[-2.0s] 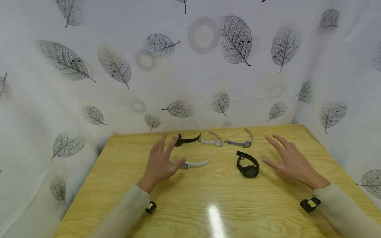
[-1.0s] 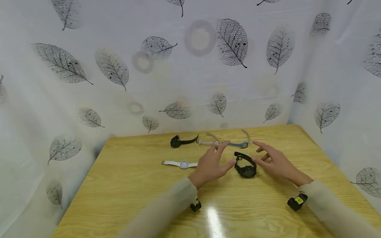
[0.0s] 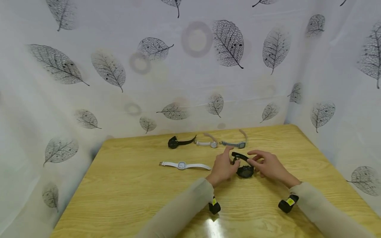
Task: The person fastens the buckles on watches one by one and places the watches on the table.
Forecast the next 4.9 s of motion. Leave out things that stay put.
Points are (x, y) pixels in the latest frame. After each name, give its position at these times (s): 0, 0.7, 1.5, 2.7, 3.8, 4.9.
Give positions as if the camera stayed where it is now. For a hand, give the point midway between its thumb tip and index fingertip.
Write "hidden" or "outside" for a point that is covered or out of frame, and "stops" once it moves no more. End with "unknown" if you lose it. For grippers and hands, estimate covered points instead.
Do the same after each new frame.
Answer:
chunky black sports watch: (245, 171) (244, 171) (244, 166) (241, 165) (236, 165) (233, 166)
left hand: (238, 154) (235, 157) (234, 151) (234, 150) (226, 142) (229, 145)
right hand: (248, 157) (249, 161) (250, 152) (247, 147) (244, 152) (239, 154)

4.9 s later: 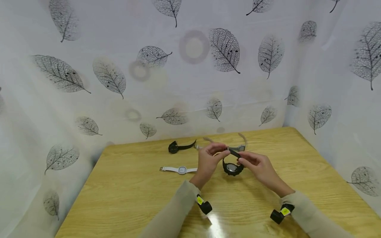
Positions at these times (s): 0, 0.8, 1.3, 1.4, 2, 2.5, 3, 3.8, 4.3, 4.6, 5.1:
left hand: (228, 148) (228, 151) (228, 154) (228, 154) (228, 153) (227, 156) (226, 156) (225, 156) (226, 160) (228, 159) (224, 157)
right hand: (239, 157) (238, 157) (240, 158) (240, 158) (237, 160) (236, 161) stops

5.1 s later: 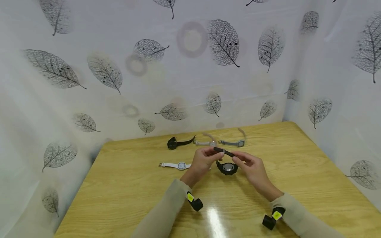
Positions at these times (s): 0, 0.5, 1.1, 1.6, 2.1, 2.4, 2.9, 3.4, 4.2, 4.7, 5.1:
left hand: (224, 153) (227, 156) (227, 153) (230, 154) (229, 154) (227, 153) (227, 154) (228, 156) stops
right hand: (233, 157) (230, 157) (232, 153) (223, 146) (223, 147) (229, 144) (234, 146) (233, 147) (232, 147) (238, 146) (238, 146)

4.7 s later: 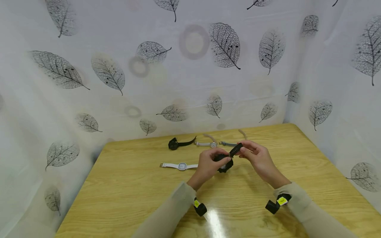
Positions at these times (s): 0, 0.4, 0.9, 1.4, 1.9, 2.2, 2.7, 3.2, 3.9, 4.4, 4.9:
left hand: (230, 157) (231, 157) (229, 156) (228, 157) (224, 154) (224, 157) (225, 156) (224, 157) (219, 156) (220, 158) (222, 159)
right hand: (239, 146) (238, 147) (235, 148) (232, 149) (234, 147) (234, 146) (231, 150) (230, 150) (229, 153) (228, 159) (226, 160)

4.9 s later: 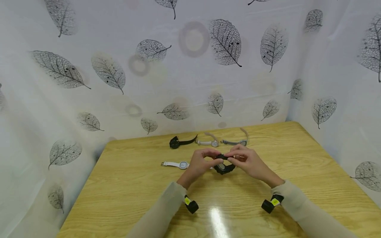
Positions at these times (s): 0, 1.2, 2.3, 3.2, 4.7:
chunky black sports watch: (223, 167) (223, 166) (223, 165) (230, 164) (236, 163)
left hand: (223, 158) (223, 156) (219, 150) (221, 154) (230, 156)
right hand: (227, 159) (229, 156) (232, 154) (237, 152) (241, 156)

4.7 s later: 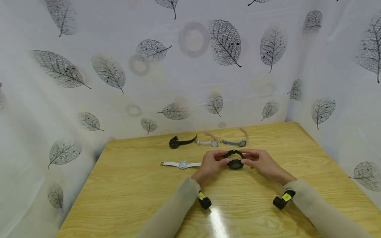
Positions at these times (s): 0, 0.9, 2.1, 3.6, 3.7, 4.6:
left hand: (230, 156) (232, 156) (207, 150) (169, 152) (169, 152) (171, 159)
right hand: (241, 156) (242, 153) (239, 149) (201, 152) (200, 154) (197, 164)

